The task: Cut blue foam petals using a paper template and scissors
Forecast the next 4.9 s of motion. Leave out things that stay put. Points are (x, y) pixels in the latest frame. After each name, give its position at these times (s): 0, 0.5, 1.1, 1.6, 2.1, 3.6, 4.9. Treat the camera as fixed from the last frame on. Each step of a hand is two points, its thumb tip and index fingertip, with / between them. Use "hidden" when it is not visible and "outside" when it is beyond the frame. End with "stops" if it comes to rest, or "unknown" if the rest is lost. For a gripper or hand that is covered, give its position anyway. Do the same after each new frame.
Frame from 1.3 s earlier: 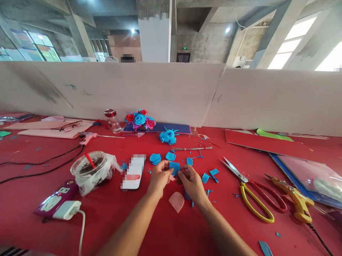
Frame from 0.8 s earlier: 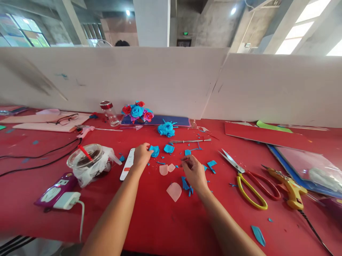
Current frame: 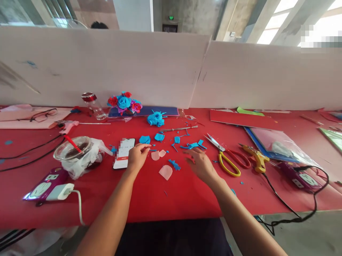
large pink petal template: (166, 172) (166, 172) (166, 169) (163, 139) (179, 150) hidden (186, 145)
medium pink petal template: (156, 155) (156, 155) (156, 155) (153, 157) (145, 150) hidden (167, 149)
small pink petal template: (162, 153) (162, 153) (153, 148) hidden hidden hidden hidden
bunch of blue foam scraps: (175, 165) (174, 157) (181, 144) (181, 144) (174, 150) (243, 201) hidden
left hand: (149, 148)/(151, 147) (160, 154)/(162, 150) (154, 150)/(154, 149) (150, 160)/(155, 158) (150, 151)/(148, 152) (217, 181)/(213, 171) (171, 158)/(173, 152)
right hand: (187, 159)/(181, 153) (178, 161)/(174, 157) (169, 171)/(167, 165) (164, 142)/(161, 142) (187, 150)/(182, 153) (217, 182)/(206, 181) (188, 145)/(189, 141)

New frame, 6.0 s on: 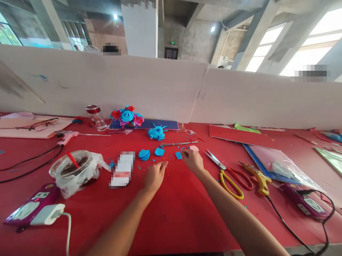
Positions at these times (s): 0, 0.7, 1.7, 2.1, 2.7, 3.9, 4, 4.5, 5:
thin wire stem: hidden hidden (177, 143) (177, 142) (174, 142) (170, 168) (169, 165) (166, 164) (166, 156)
left hand: (166, 163)/(167, 168) (166, 162)/(167, 165) (170, 142)/(172, 144) (170, 143)/(171, 143) (169, 144)/(171, 142) (173, 165)/(174, 163) (170, 163)/(172, 161) (169, 162)/(169, 160) (166, 160)/(167, 158)
right hand: (183, 153)/(181, 155) (182, 143)/(179, 144) (185, 141)/(182, 142) (193, 142)/(187, 140) (180, 130)/(176, 131) (181, 157)/(178, 157) (178, 159)/(176, 160) (193, 166)/(190, 164) (228, 184)/(224, 173)

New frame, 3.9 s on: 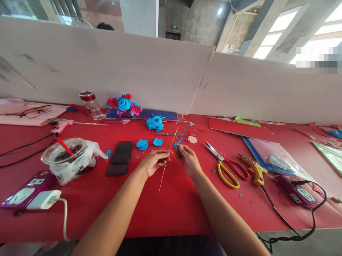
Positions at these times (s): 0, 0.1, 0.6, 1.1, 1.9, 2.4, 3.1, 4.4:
scissors with yellow and red handles: (224, 164) (224, 164) (224, 164) (224, 165) (218, 175) (191, 178) (189, 179) hidden
thin wire stem: (168, 158) (167, 155) (164, 153) (164, 145) (166, 146) (171, 152) (173, 157) (171, 164)
left hand: (171, 154)/(172, 153) (169, 153)/(170, 151) (167, 152)/(168, 150) (165, 149)/(166, 147) (164, 150)/(162, 150) (171, 157)/(170, 156) (176, 160)/(172, 159) (170, 164)/(168, 170)
right hand: (180, 146)/(177, 147) (177, 149)/(174, 149) (191, 156)/(189, 154) (225, 174)/(222, 164) (212, 174)/(210, 163) (186, 173)/(186, 177) (181, 177)/(185, 178) unknown

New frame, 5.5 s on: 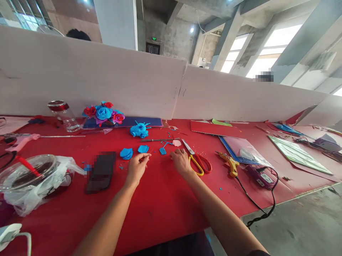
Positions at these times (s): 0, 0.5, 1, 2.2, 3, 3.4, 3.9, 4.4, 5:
yellow hot glue gun: (230, 164) (230, 164) (231, 164) (204, 154) (224, 170) (232, 166) (188, 163) (195, 162) hidden
thin wire stem: (147, 156) hidden hidden hidden hidden hidden (159, 159) hidden hidden
left hand: (149, 156)/(151, 155) (150, 156)/(150, 155) (149, 157)/(149, 153) (156, 155)/(159, 155) (158, 161)/(161, 161) (162, 152)/(165, 152) (159, 164)/(161, 165) (159, 162)/(161, 161) (160, 150)/(160, 150)
right hand: (173, 158)/(170, 157) (182, 155)/(176, 154) (228, 168)/(234, 165) (196, 159)/(198, 160) (217, 173)/(219, 177) (226, 167)/(225, 168) (182, 168)/(182, 171) (190, 167)/(189, 172) unknown

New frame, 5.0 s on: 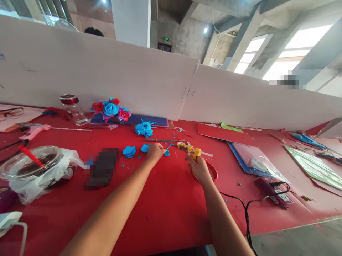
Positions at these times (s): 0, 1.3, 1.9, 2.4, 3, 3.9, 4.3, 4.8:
yellow hot glue gun: hidden (194, 153) (193, 155) (191, 154) (186, 153) (195, 155) (200, 154) (198, 155)
stack of small blue foam petals: (166, 153) (164, 152) (175, 159) (174, 159) (165, 153) (166, 153) (164, 152) (164, 152)
single blue foam petal: hidden hidden hidden hidden (185, 176) (185, 176) (185, 176) (179, 154)
left hand: (163, 150)/(163, 151) (163, 146)/(161, 148) (176, 159)/(175, 160) (173, 160)/(174, 160) (167, 155)/(167, 156) (166, 159)/(170, 157) (177, 168)/(178, 169) (175, 155)/(173, 154)

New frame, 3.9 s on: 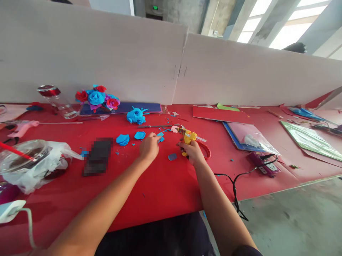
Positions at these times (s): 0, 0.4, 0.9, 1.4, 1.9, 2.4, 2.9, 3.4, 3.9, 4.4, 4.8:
yellow hot glue gun: (188, 137) (192, 135) (190, 136) (181, 139) (189, 151) (174, 163) (170, 160) (170, 162) (173, 167) (173, 158) (169, 159)
single blue foam petal: (173, 156) (173, 156) (170, 137) (169, 149) (169, 149) (156, 164) stops
left hand: (159, 143)/(164, 141) (171, 151)/(172, 151) (168, 138)/(166, 138) (163, 138)/(162, 136) (151, 157)/(151, 157) (149, 169)/(154, 165) stops
right hand: (178, 143)/(181, 140) (182, 140)/(185, 138) (178, 139)/(182, 138) (171, 148)/(174, 144) (180, 153)/(181, 157) (168, 168)/(170, 170) (163, 166)/(164, 164) (164, 169)/(164, 165) (166, 174)/(163, 168) (165, 165)/(167, 165) (161, 166)/(165, 166)

